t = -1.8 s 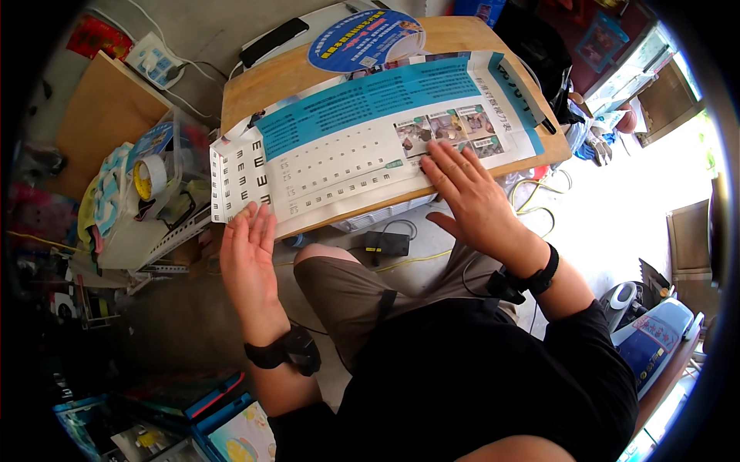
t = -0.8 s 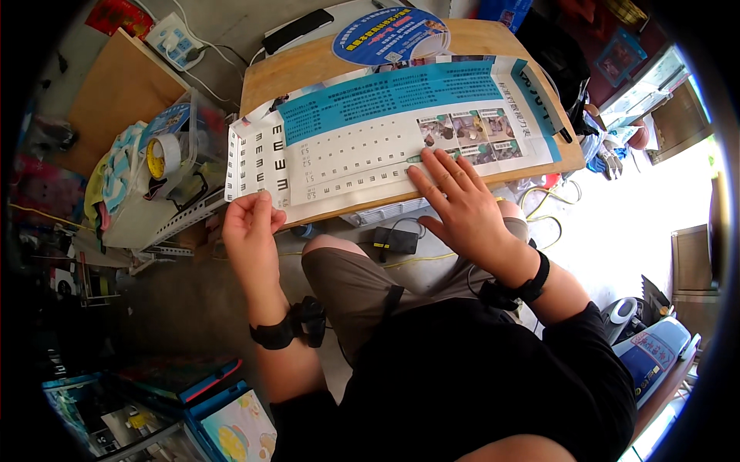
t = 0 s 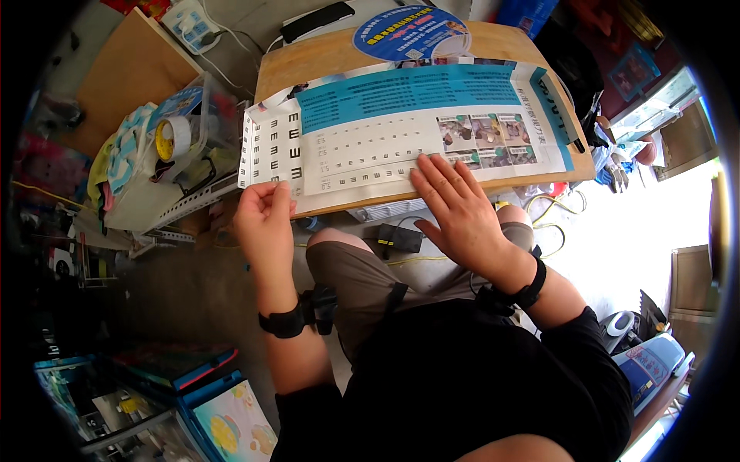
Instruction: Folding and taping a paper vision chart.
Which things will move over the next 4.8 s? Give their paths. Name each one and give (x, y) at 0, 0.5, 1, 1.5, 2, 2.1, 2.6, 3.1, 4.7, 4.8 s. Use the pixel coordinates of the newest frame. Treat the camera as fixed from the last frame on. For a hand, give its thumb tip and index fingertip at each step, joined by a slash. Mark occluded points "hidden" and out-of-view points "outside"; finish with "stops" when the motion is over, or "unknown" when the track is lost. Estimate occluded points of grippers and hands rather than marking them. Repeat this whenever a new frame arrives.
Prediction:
white and teal paper vision chart: (414, 125) (410, 123) (407, 124) (409, 125) (406, 123) stops
right hand: (423, 220)/(415, 169) (411, 224)/(403, 170) (408, 225)/(411, 167) (411, 222)/(404, 170) (396, 225)/(387, 171) (393, 227)/(387, 170) (382, 220)/(367, 167) (368, 222)/(352, 169) (343, 223)/(314, 180) (343, 223)/(314, 180)

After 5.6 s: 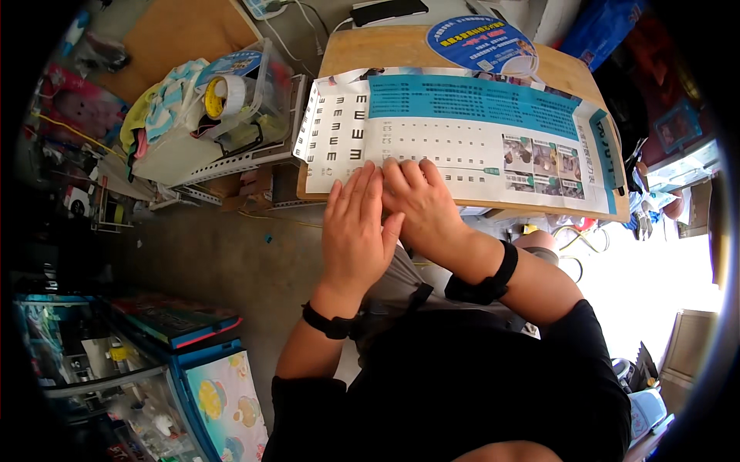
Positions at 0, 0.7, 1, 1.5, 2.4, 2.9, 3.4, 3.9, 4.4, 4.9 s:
white and teal paper vision chart: (466, 131) (480, 138) (478, 143) (488, 145) (489, 134) (483, 127) (483, 132) (487, 136) stops
left hand: (396, 204)/(378, 166) (379, 203)/(352, 167) (362, 200)/(344, 168) (362, 201)/(346, 166) (398, 181)/(401, 158) (372, 163)/(375, 153) (380, 180)/(384, 168) (420, 185)/(442, 147) (424, 178)/(449, 136) (417, 182)/(447, 147)
right hand: (390, 204)/(379, 170) (379, 214)/(365, 168) (384, 219)/(383, 173) (501, 225)/(530, 182) (575, 197)/(572, 186) (585, 180)/(583, 169) (585, 199)/(582, 189) (560, 202)/(548, 173) (551, 209)/(527, 144) (554, 205)/(535, 161)

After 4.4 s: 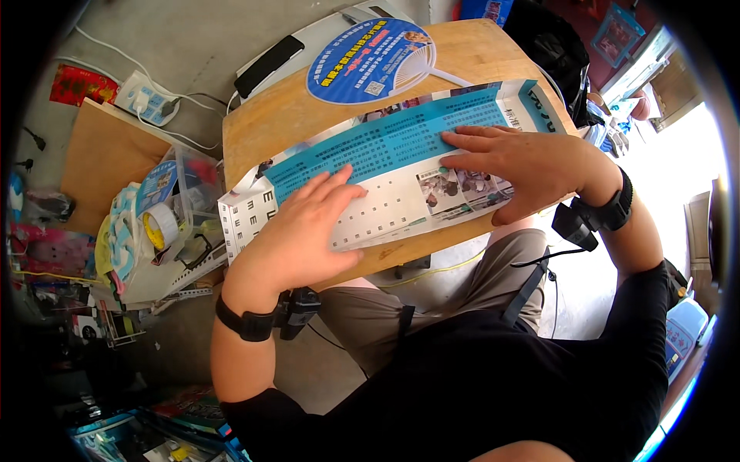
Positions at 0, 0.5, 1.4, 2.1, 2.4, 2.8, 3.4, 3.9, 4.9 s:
white and teal paper vision chart: (400, 172) (400, 177) (402, 178) (401, 175) (402, 168) (399, 163) (391, 183) (387, 185) (404, 184)
left hand: (349, 248)/(359, 191) (344, 255)/(361, 205) (338, 253)/(367, 222) (328, 256)/(324, 245) (318, 250)/(302, 237) (317, 245)/(304, 230) (321, 269)/(311, 249) (308, 286)/(296, 282) (292, 284)/(293, 276)
right hand: (498, 216)/(448, 155) (501, 208)/(462, 172) (499, 203)/(471, 187) (521, 185)/(515, 174) (514, 172)/(511, 156) (511, 171)/(507, 153) (533, 211)/(523, 183) (547, 211)/(542, 179) (555, 205)/(559, 180)

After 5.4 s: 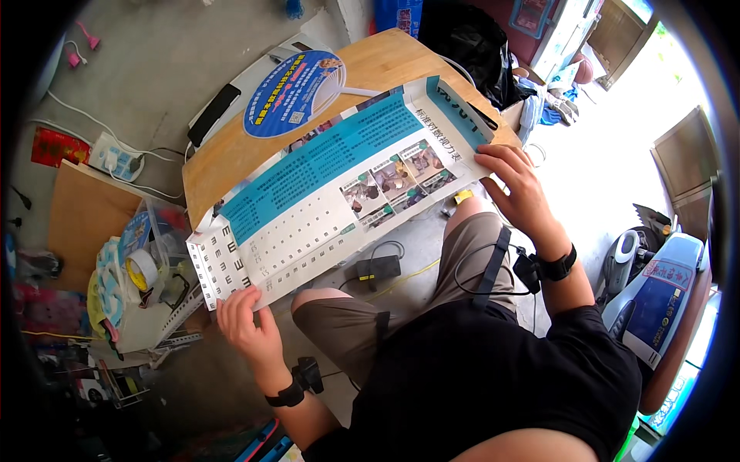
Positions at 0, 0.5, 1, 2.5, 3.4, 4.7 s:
white and teal paper vision chart: (336, 188) (337, 188) (337, 188) (337, 186) (318, 197) (329, 193)
right hand: (486, 177)/(480, 156) (486, 177)/(477, 156) (487, 177)/(476, 156) (506, 156)/(488, 144) (511, 157)/(491, 143) (462, 181)/(444, 158)

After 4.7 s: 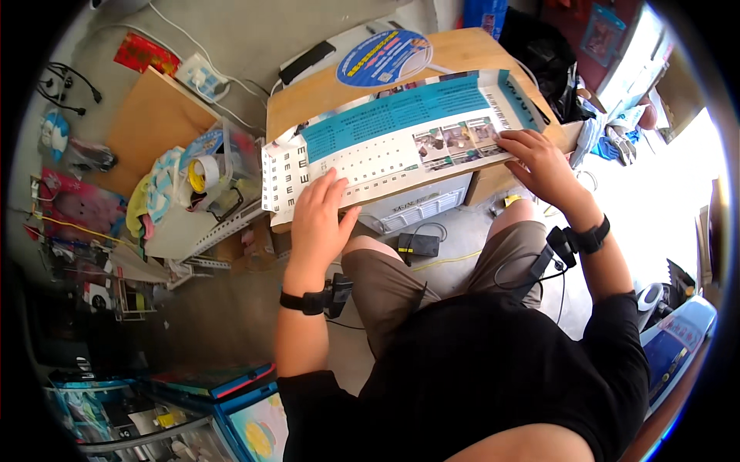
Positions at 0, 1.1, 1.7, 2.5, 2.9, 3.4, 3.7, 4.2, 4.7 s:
left hand: (353, 206)/(343, 178) (387, 192)/(384, 132) (372, 209)/(364, 171) (360, 208)/(352, 183) (365, 202)/(361, 178) (346, 180)/(337, 175) (345, 173)/(327, 167) (345, 174)/(328, 165) (404, 207)/(406, 175)
right hand: (513, 162)/(501, 138) (437, 179)/(417, 120) (484, 182)/(469, 145) (482, 181)/(471, 145) (477, 183)/(464, 147) (484, 143)/(489, 135) (483, 136)/(493, 124) (431, 191)/(413, 158) (419, 201)/(408, 160)

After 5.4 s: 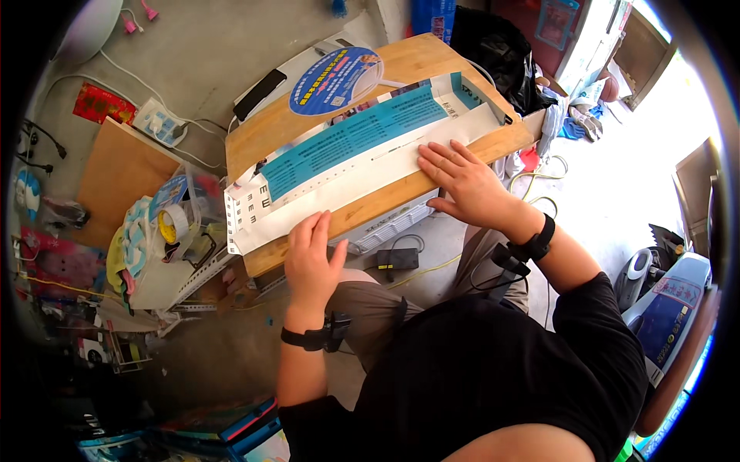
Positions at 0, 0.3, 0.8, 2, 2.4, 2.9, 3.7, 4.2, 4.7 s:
white and teal paper vision chart: (363, 154) (358, 158) (348, 160) (361, 155) (361, 154) (364, 150) (349, 162) stops
left hand: (343, 238)/(329, 211) (321, 248)/(307, 222) (327, 245)/(309, 222) (312, 252)/(296, 231) (311, 252)/(294, 230) (311, 252)/(295, 230) (319, 255)/(301, 230) (315, 261)/(296, 233) (307, 265)/(281, 239)
right hand: (429, 200)/(420, 156) (440, 194)/(433, 150) (450, 188)/(440, 146) (456, 185)/(453, 151) (459, 180)/(464, 149) (461, 183)/(468, 149) (455, 188)/(447, 151) stops

